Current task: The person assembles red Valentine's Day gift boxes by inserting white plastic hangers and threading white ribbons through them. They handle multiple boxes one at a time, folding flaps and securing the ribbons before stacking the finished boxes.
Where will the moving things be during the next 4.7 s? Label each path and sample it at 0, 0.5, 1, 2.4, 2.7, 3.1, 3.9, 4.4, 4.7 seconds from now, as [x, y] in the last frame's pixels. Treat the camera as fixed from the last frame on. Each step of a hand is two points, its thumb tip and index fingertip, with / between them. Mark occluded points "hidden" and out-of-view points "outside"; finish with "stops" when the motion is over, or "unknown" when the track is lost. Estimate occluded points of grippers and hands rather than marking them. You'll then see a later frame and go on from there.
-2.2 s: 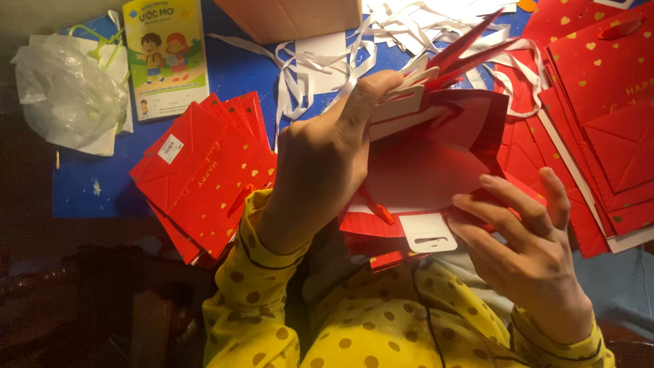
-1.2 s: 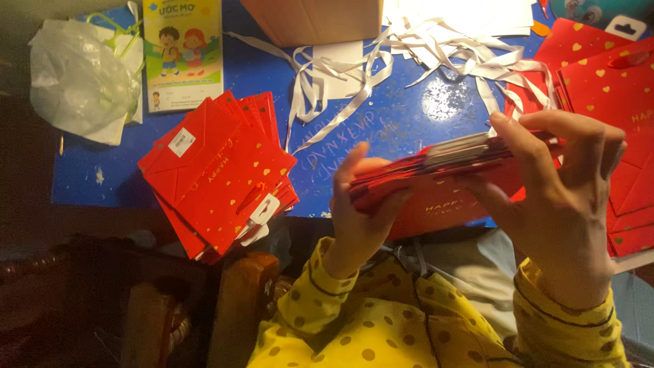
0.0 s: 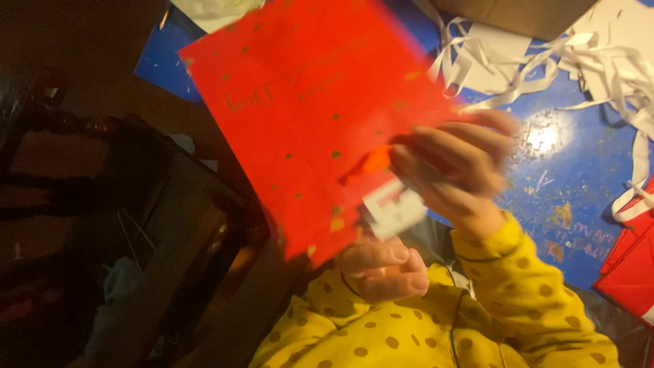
bunch of red gift bags with white hangers: [317, 118] [276, 147] [284, 173] stops
red gift bag with red ribbon handles: hidden hidden hidden [632, 259] [577, 245] [590, 245] [511, 172] [297, 97] [274, 118]
left hand: [441, 275]/[440, 289] [424, 286]/[436, 307] [393, 271]/[398, 277] [483, 228]/[495, 206] [489, 240]/[509, 212] [445, 234]/[487, 235] [405, 225]/[402, 205] [370, 245]/[358, 257] [382, 222]/[387, 213]
right hand: [391, 158]/[399, 156] [316, 161]/[318, 154] [317, 212]/[312, 190] [549, 285]/[563, 281] [505, 280]/[518, 274] [507, 294]/[523, 263] [525, 236]/[551, 210] [323, 171]/[318, 132] [387, 185]/[373, 167]

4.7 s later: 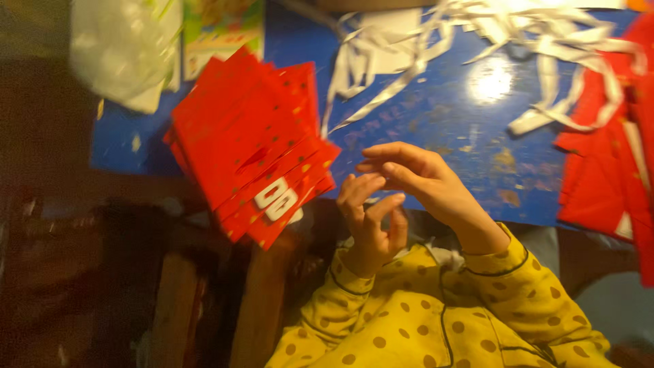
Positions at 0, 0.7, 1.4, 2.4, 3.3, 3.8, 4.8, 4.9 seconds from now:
red Valentine gift bag with gold hearts: outside outside outside [487, 177] [476, 164] [520, 121] stops
red Valentine gift bag with gold hearts and white hanger: hidden hidden outside outside outside outside [507, 199] [513, 197]
white ribbon: hidden [602, 112] [602, 112] [602, 112] [602, 112] [580, 121] [553, 131] [560, 127]
left hand: [397, 208]/[398, 197] [465, 199]/[478, 188] [475, 207]/[488, 200] [422, 158]/[427, 104] [488, 222]/[507, 183] [475, 171]/[473, 143] [495, 229]/[478, 158] [485, 229]/[483, 159]
right hand: [388, 169]/[368, 156] [606, 195]/outside outside [583, 197]/[639, 166] [623, 189]/[653, 180] [480, 222]/[482, 195] [564, 158]/[567, 155] [570, 157]/[574, 157]

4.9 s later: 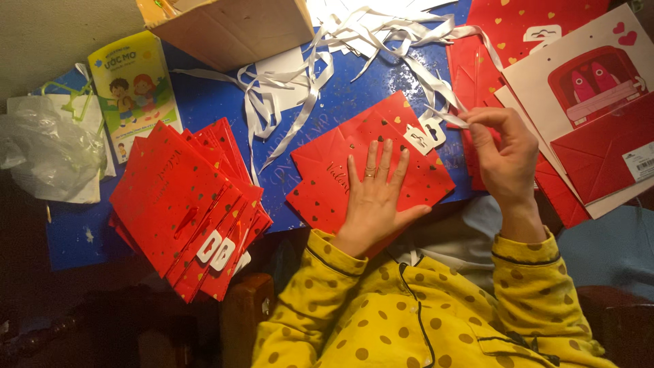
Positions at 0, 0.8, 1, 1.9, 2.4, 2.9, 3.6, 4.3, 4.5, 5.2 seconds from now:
red Valentine gift bag with gold hearts and white hanger: [368, 184] [361, 176] [361, 174] [353, 179] [348, 182] [354, 178] [353, 179] [359, 178] [358, 176] [349, 178]
white ribbon: [437, 105] [428, 145] [425, 148] [422, 181] [411, 194] [409, 188] [394, 180] [379, 185] [380, 185] [369, 194]
left hand: [429, 210]/[404, 148] [396, 232]/[396, 196] [427, 187]/[407, 159] [394, 188]/[389, 172] [401, 192]/[396, 176] [403, 192]/[402, 186] [394, 187]/[391, 169] [353, 174]/[354, 170] [348, 175]/[352, 169] [337, 184]/[336, 184]
right hand: [469, 125]/[472, 124] [422, 148]/[425, 137] [411, 149]/[415, 144] [420, 186]/[424, 179] [416, 197]/[423, 190] [413, 192]/[416, 186] [416, 189]/[416, 179] [429, 192]/[427, 182] [431, 182]/[432, 177] [425, 175]/[429, 157]

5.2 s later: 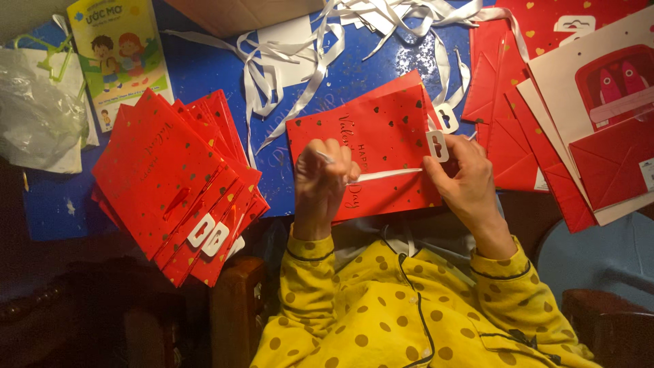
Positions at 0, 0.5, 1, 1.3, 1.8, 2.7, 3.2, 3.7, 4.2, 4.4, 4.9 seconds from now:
white ribbon: [373, 176] [393, 179] [391, 183] [389, 183] [391, 184] stops
left hand: [337, 163]/[335, 163] [399, 138]/[398, 138] [400, 140]/[398, 152] [396, 133]/[397, 149] [402, 131]/[400, 146] [404, 127]/[401, 140] [409, 134]/[402, 137] [402, 136]/[401, 140] stops
right hand: [427, 159]/[433, 141] [423, 162]/[429, 134] [423, 166]/[425, 137] [424, 165]/[426, 138] [422, 171]/[417, 141] [415, 135]/[417, 127] [420, 139]/[418, 121] [421, 139]/[417, 124] stops

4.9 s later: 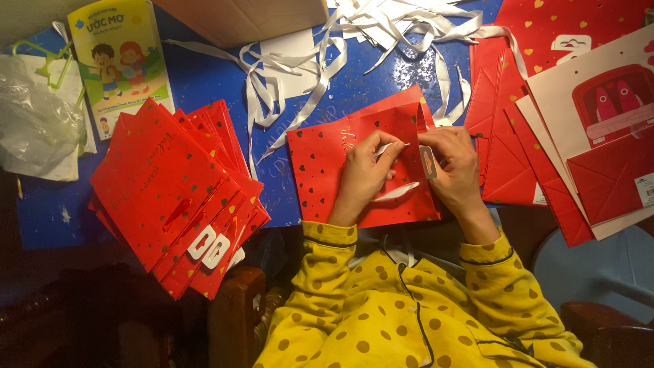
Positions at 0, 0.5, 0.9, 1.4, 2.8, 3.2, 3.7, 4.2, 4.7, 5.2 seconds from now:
red Valentine gift bag with gold hearts and white hanger: [363, 168] [363, 167] [364, 166] [363, 166] [365, 169] [359, 178] [359, 178] [358, 182] [363, 176] [361, 177]
white ribbon: [392, 192] [394, 190] [395, 190] [392, 190] [400, 171] [373, 173] [379, 171] [392, 183] [395, 168] [400, 167]
left hand: [400, 145]/[399, 150] [403, 144]/[398, 149] [404, 143]/[401, 149] [404, 147]/[402, 149] [404, 179]/[417, 158] [368, 147]/[380, 133] [395, 182]/[398, 134] [410, 197]/[417, 170] [404, 162]/[406, 137] [395, 167]/[397, 138]
right hand: [416, 151]/[415, 137] [421, 148]/[418, 134] [420, 149]/[418, 136] [418, 149]/[418, 135] [452, 129]/[450, 129] [453, 130]/[448, 131] [454, 132]/[448, 130] [454, 135]/[448, 134] [477, 135]/[471, 131] [527, 132]/[515, 132]

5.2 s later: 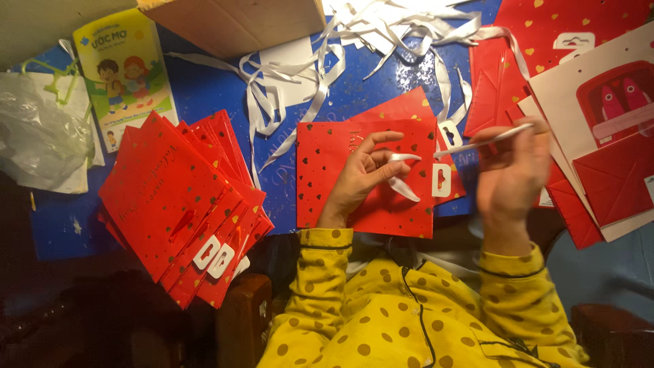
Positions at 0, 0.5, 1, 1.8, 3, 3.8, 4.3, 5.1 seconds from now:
red Valentine gift bag with gold hearts and white hanger: [365, 178] [366, 179] [367, 176] [367, 167] [373, 171] [367, 163] [367, 162] [362, 155]
white ribbon: [404, 167] [408, 175] [411, 170] [429, 160] [419, 187] hidden hidden hidden
left hand: [399, 166]/[400, 138] [401, 166]/[407, 144] [410, 161]/[414, 140] [413, 171]/[410, 138] [408, 214]/[426, 178] [417, 162]/[414, 148] [438, 175]/[419, 139] [416, 166]/[410, 135]
right hand: [533, 127]/[521, 128] [457, 165]/[455, 149] [460, 148]/[461, 151] [453, 155]/[449, 148] [426, 183]/[437, 148] [432, 171]/[423, 176] [470, 156]/[464, 149] [462, 94]/[470, 76]

